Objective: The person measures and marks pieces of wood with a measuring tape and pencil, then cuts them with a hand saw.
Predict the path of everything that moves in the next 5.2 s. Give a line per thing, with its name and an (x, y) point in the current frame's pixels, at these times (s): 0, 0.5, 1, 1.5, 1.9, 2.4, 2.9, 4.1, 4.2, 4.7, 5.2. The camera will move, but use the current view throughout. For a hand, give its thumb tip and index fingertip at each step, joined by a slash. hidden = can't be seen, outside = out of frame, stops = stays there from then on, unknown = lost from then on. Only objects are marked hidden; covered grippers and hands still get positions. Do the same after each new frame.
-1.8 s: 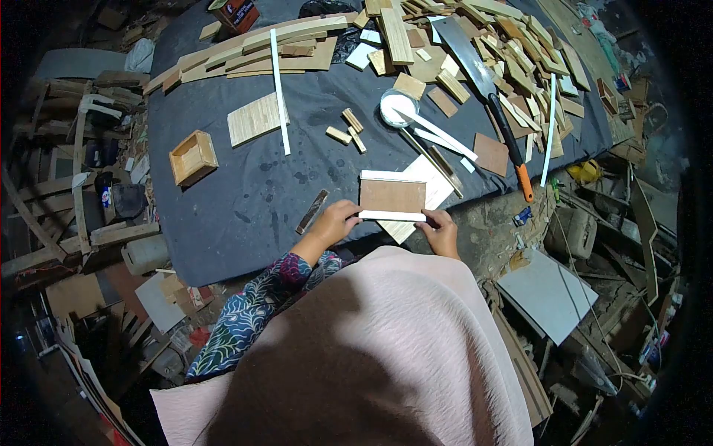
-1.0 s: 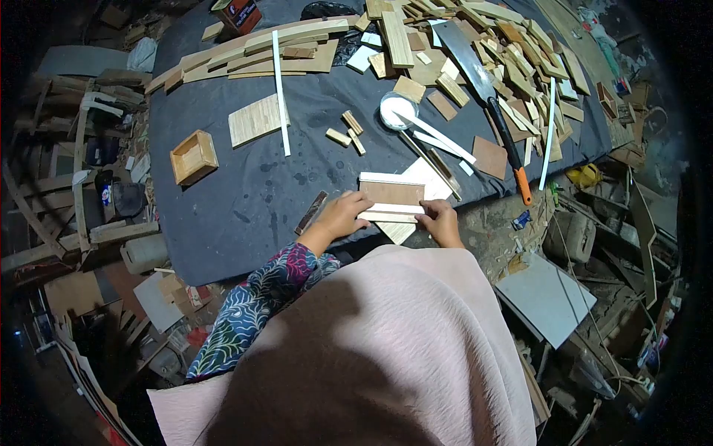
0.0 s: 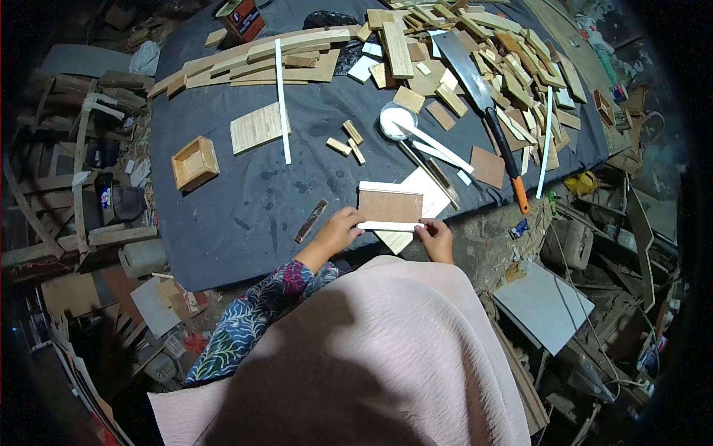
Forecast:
short white-faced wooden strip: (391, 187) (389, 187) (390, 189) (395, 189) (375, 160) (333, 161) (343, 176) (338, 180) (333, 180) (327, 182) (337, 183)
long flat wooden glue stick: (436, 146) (436, 146) (436, 146) (438, 142) (429, 134) (433, 194) (422, 213) (440, 148) (427, 138) (447, 173) (438, 212)
left hand: (362, 233)/(363, 221) (364, 192)/(366, 178) (363, 192)/(364, 183) (371, 195)/(373, 185) (357, 180)/(356, 170) (338, 190)/(339, 185) (345, 208)/(347, 204) (341, 210)/(342, 204) (338, 209)/(340, 203) (332, 212)/(333, 207) (339, 213)/(340, 207)
right hand: (418, 228)/(422, 224) (417, 197)/(415, 184) (419, 196)/(418, 184) (441, 154)/(450, 146) (435, 135)/(432, 131) (454, 199)/(450, 195) (438, 219)/(435, 214) (446, 149)/(445, 147) (430, 136)/(429, 135) (458, 173)/(455, 171) (441, 211)/(440, 208)

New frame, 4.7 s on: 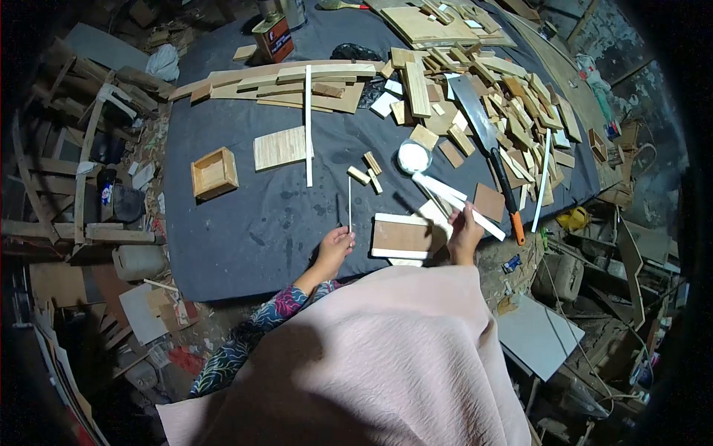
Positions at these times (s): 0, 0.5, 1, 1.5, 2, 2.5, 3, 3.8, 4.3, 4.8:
short white-faced wooden strip: (350, 206) (359, 208) (359, 208) (361, 210) (365, 209) (362, 209) (347, 212) (364, 213) stops
long flat wooden glue stick: (458, 205) (448, 241) (445, 240) (442, 245) (459, 251) (466, 208) (452, 189) (455, 242) (471, 244) (453, 238)
left hand: (352, 235)/(352, 231) (359, 236)/(359, 231) (359, 239)/(358, 233) (361, 239)/(360, 234) (364, 237)/(363, 232) (362, 239)/(360, 233) (352, 242)/(349, 236) (364, 244)/(362, 238) stops
right hand: (468, 206)/(465, 204) (451, 239)/(450, 236) (453, 236)/(449, 240) (452, 240)/(445, 247) (470, 247)/(462, 252) (473, 205)/(465, 203) (468, 194)/(458, 190) (465, 240)/(458, 238) (482, 242)/(474, 241) (464, 235)/(457, 235)

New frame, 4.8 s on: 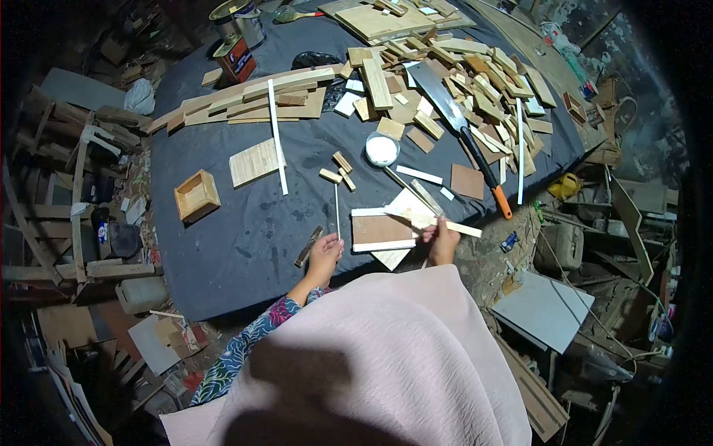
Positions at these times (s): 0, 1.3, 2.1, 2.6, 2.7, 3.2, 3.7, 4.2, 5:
short white-faced wooden strip: (338, 212) (337, 211) (336, 212) (339, 211) (338, 212) (341, 212) (350, 214) (377, 201) (376, 199)
long flat wooden glue stick: (432, 222) (452, 221) (451, 213) (438, 210) (442, 211) (452, 204) (432, 185) (416, 152) (415, 156)
left hand: (342, 241)/(339, 236) (342, 240)/(340, 235) (341, 242)/(338, 235) (343, 242)/(340, 236) (342, 242)/(339, 236) (341, 241)/(336, 232) (343, 239)/(339, 231) (353, 210)/(355, 202) (355, 211)/(356, 203)
right hand: (442, 217)/(436, 218) (460, 216)/(455, 218) (459, 206)/(454, 211) (442, 202)/(438, 207) (449, 203)/(444, 208) (466, 200)/(459, 202) (444, 179)/(436, 181) (402, 158)/(406, 162) (417, 156)/(414, 152)

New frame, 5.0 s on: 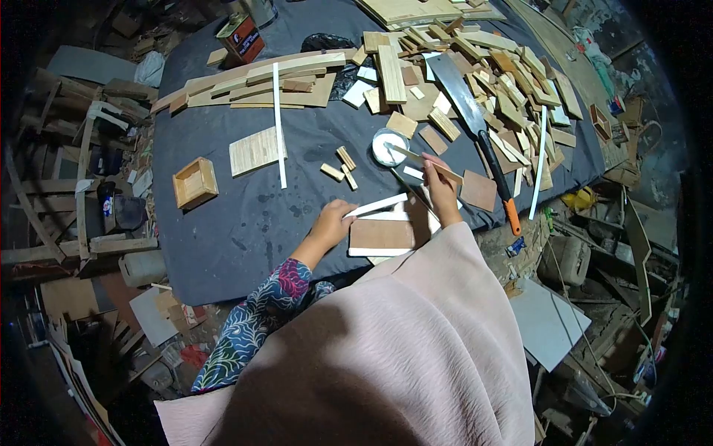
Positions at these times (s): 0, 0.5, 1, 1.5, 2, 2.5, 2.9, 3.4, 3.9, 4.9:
short white-faced wooden strip: (377, 205) (375, 199) (390, 193) (389, 205) (388, 206) (388, 208) (385, 208) (385, 208) (382, 213) (382, 216)
left hand: (353, 216)/(355, 207) (350, 210)/(353, 201) (365, 197)/(368, 189) (367, 200)/(366, 199) (365, 201)/(365, 199) (364, 204)/(365, 203) (364, 205)/(365, 203) (362, 206)/(362, 204) (360, 216)/(363, 209) (351, 218)/(351, 211)
right hand: (426, 163)/(424, 157) (436, 163)/(430, 158) (429, 177)/(431, 167) (435, 178)/(435, 171) (442, 180)/(439, 179) (425, 199)/(420, 207) (414, 208)/(414, 207) (414, 209)/(412, 207) (417, 221)/(414, 216) (417, 220)/(419, 220)

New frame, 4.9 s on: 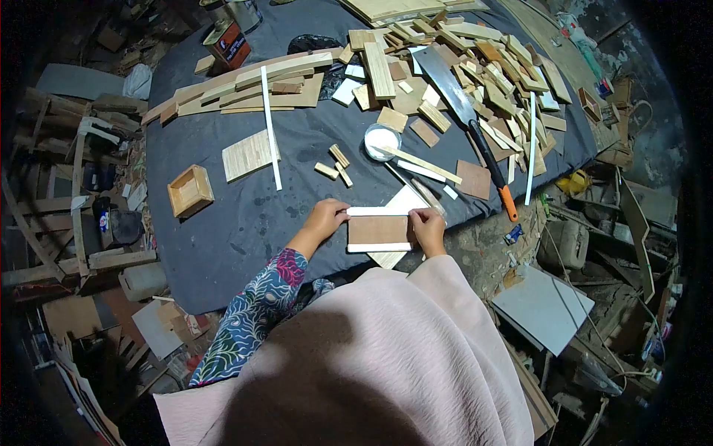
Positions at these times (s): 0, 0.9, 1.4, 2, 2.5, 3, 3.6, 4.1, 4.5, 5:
short white-faced wooden strip: (380, 248) (380, 248) (380, 248) (380, 248) (380, 248) (380, 248) (380, 248) (384, 246) (384, 240) (328, 209)
right hand: (413, 212)/(416, 212) (414, 212)/(416, 212) (413, 211)/(416, 211) (412, 212)/(416, 213) (412, 212)/(414, 206) (412, 215)/(414, 210) (434, 184)/(442, 181) (438, 165)/(436, 161) (446, 167)/(442, 163) (414, 153)/(412, 150)

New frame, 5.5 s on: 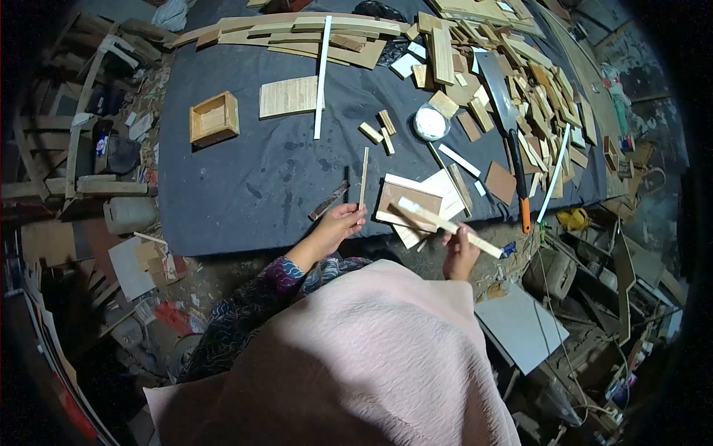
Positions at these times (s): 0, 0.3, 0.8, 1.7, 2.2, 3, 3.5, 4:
short white-faced wooden strip: (363, 182) (359, 184) (349, 190) (347, 189) (310, 185) (355, 187) (345, 191) (345, 200)
long flat wooden glue stick: (450, 227) (435, 245) (437, 251) (472, 219) (467, 158) (438, 252) (445, 260) (451, 269)
left hand: (361, 212)/(366, 208) (353, 215)/(357, 212) (342, 220)/(347, 216) (341, 222)/(346, 217) (315, 221)/(320, 213) (348, 220)/(352, 215) (338, 226)/(343, 219) (339, 233)/(342, 226)
right hand: (464, 228)/(459, 224) (437, 243)/(433, 239) (445, 250)/(442, 246) (483, 222)/(478, 216) (473, 155)/(469, 151) (448, 255)/(445, 249) (453, 262)/(451, 256) (459, 268)/(454, 266)

